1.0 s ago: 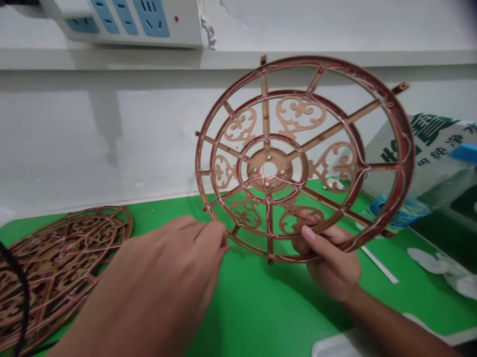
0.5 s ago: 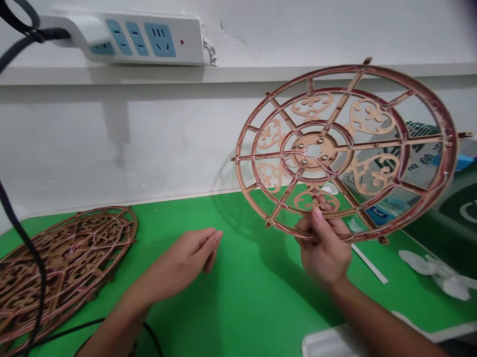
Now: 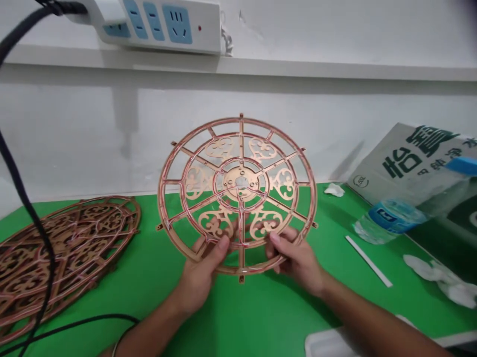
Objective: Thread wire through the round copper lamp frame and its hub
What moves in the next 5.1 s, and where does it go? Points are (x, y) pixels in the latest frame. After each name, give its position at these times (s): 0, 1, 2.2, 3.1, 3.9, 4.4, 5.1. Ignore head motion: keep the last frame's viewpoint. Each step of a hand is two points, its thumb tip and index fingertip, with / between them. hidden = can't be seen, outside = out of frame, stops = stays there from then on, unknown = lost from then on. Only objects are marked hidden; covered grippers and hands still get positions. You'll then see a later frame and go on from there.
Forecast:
round copper lamp frame: (241, 183) (274, 228) (278, 241) (276, 242) stops
small black connector with thin wire: hidden (294, 203) (285, 239) (278, 235) hidden hidden (283, 244)
left hand: (227, 234)/(231, 221) (257, 254)/(261, 252) (262, 257)/(266, 258) (260, 257)/(270, 258) (266, 266)/(268, 257) (266, 270)/(268, 256) (267, 264)/(270, 259)
right hand: (270, 233)/(262, 253) (284, 208)/(291, 217) (286, 244)/(287, 253) (276, 236)/(292, 249) (273, 240)/(284, 251) (273, 238)/(285, 246) (285, 249)/(287, 248)

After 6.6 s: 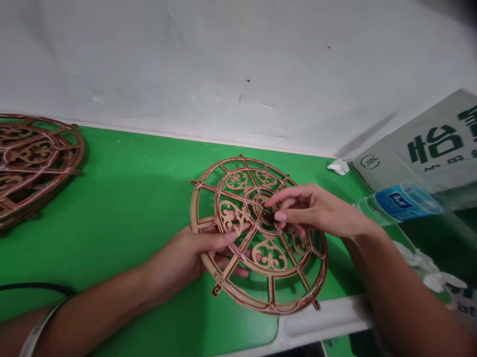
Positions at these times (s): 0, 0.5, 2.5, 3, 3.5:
left hand: (247, 235)/(254, 226) (231, 239)/(250, 218) unknown
right hand: (273, 219)/(265, 212) (271, 218)/(263, 210) (272, 221)/(262, 226) stops

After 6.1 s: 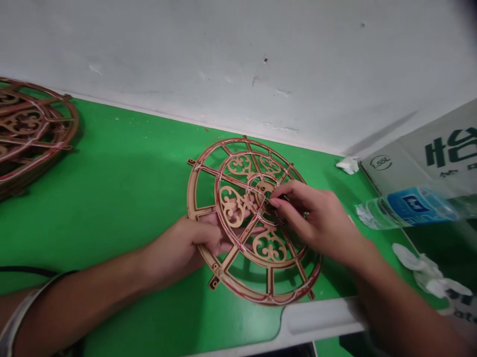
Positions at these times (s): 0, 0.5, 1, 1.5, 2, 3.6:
small black connector with thin wire: (272, 205) (274, 207) (281, 199) (290, 197) (283, 201) (269, 207)
right hand: (272, 203)/(270, 204) (266, 203)/(273, 210) (265, 208)/(275, 212) (275, 202)/(286, 210) (272, 202)/(281, 212) (268, 208)/(280, 214)

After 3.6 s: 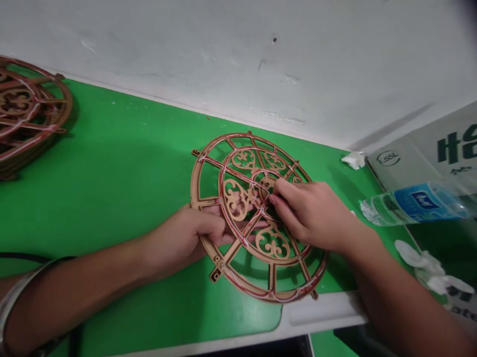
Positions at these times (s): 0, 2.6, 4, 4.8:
right hand: (270, 200)/(282, 206) (260, 177)/(279, 200) (260, 183)/(279, 204) (263, 184)/(281, 204)

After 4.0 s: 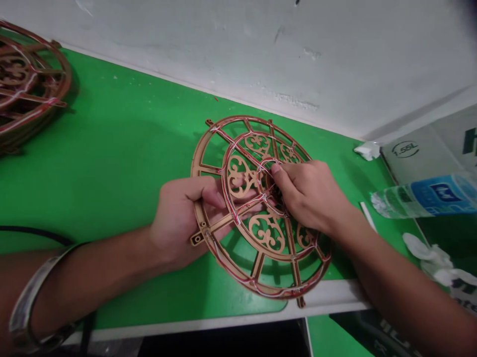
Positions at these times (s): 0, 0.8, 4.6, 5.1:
round copper lamp frame: (272, 186) (274, 185) hidden (334, 57)
small black connector with thin wire: hidden (277, 190) hidden (317, 76)
right hand: (271, 168)/(290, 190) (275, 168)/(292, 190) outside/(410, 113) (338, 149)/(333, 112)

